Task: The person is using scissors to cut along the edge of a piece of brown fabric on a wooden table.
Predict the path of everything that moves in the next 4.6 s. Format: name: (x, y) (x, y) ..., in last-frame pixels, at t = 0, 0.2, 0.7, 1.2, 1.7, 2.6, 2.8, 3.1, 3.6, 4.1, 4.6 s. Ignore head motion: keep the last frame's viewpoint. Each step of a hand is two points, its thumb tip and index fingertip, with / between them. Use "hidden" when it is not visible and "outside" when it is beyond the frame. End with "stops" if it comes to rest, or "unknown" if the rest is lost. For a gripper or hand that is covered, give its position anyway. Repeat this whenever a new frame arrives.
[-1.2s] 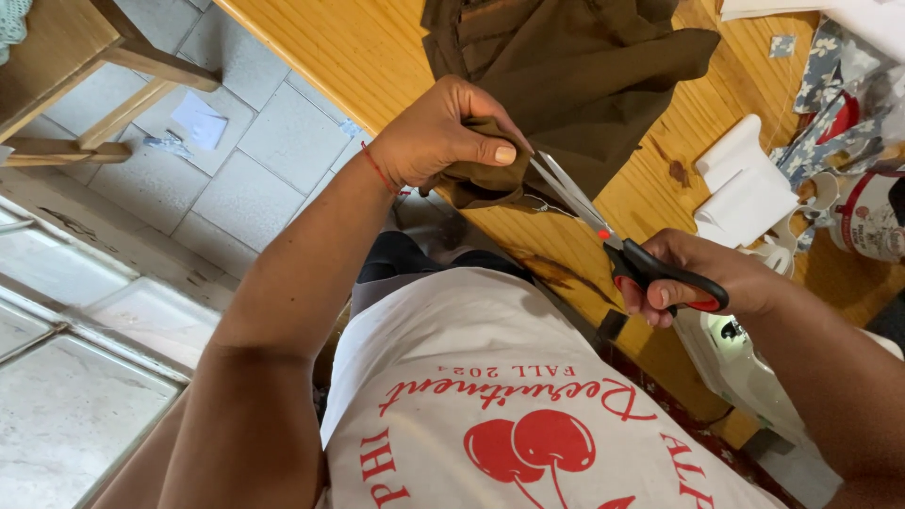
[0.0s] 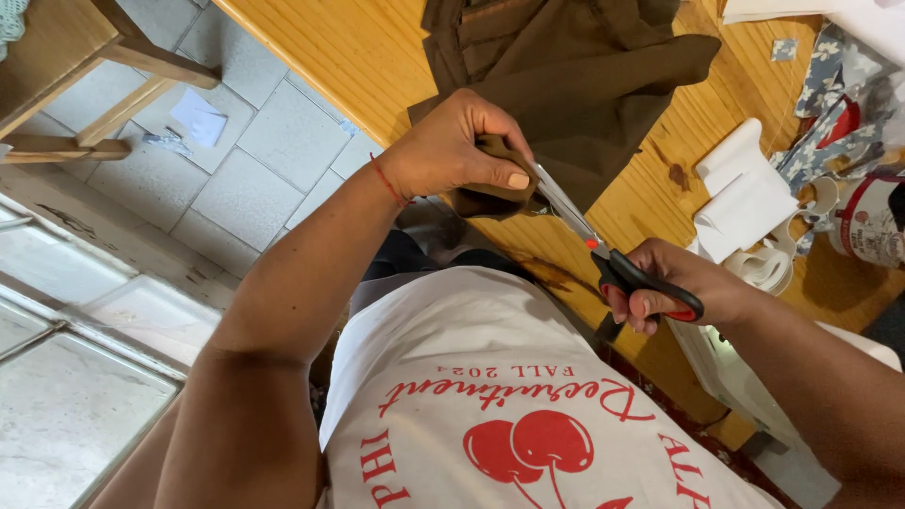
black and red scissors: (611, 257) (611, 259) (604, 263) (606, 257) (605, 256) (595, 262) stops
left hand: (529, 186)/(532, 168) (528, 187)/(533, 168) (528, 189)/(532, 172) (526, 193)/(528, 177) (534, 201)/(534, 183) (533, 209)/(535, 190) (531, 210)/(535, 190) (534, 213)/(537, 194) (535, 221)/(539, 202) (532, 204)/(536, 182) (532, 212)/(536, 192)
right hand: (638, 310)/(619, 314) (634, 313)/(619, 320) (621, 313)/(621, 318) (621, 311)/(619, 314) (619, 317)/(614, 321) (602, 316)/(612, 322) (607, 322)/(608, 326) (606, 316)/(610, 322) (599, 321)/(607, 323) (604, 317)/(614, 323) (604, 325)/(606, 325)

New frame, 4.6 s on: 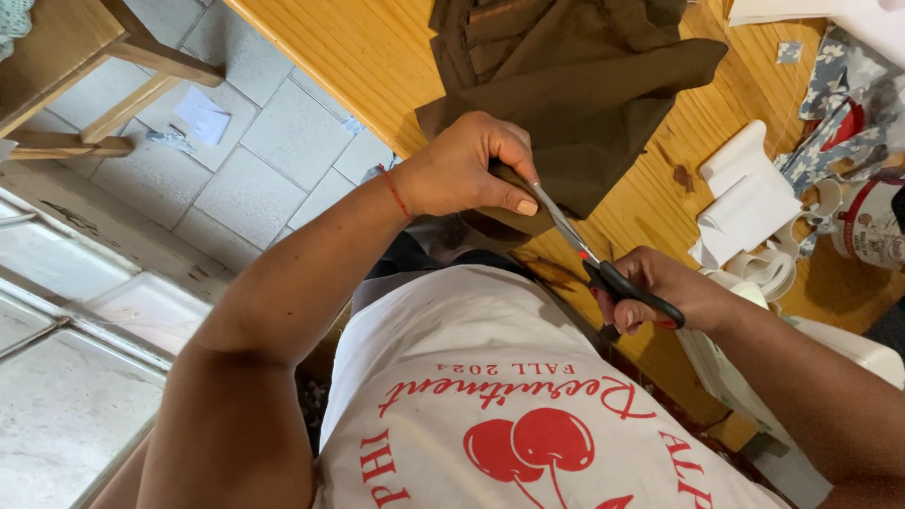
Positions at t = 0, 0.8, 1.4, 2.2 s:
black and red scissors: (598, 266) (589, 263) (581, 258) (616, 134)
brown fabric: (564, 93) (564, 97) (563, 99) (536, 72)
left hand: (539, 213)/(543, 192) (539, 219)/(541, 199) (541, 224)/(543, 203) (359, 14)/outside
right hand: (609, 325)/(610, 325) (596, 321)/(608, 322) (586, 316)/(600, 315) (559, 169)/(599, 158)

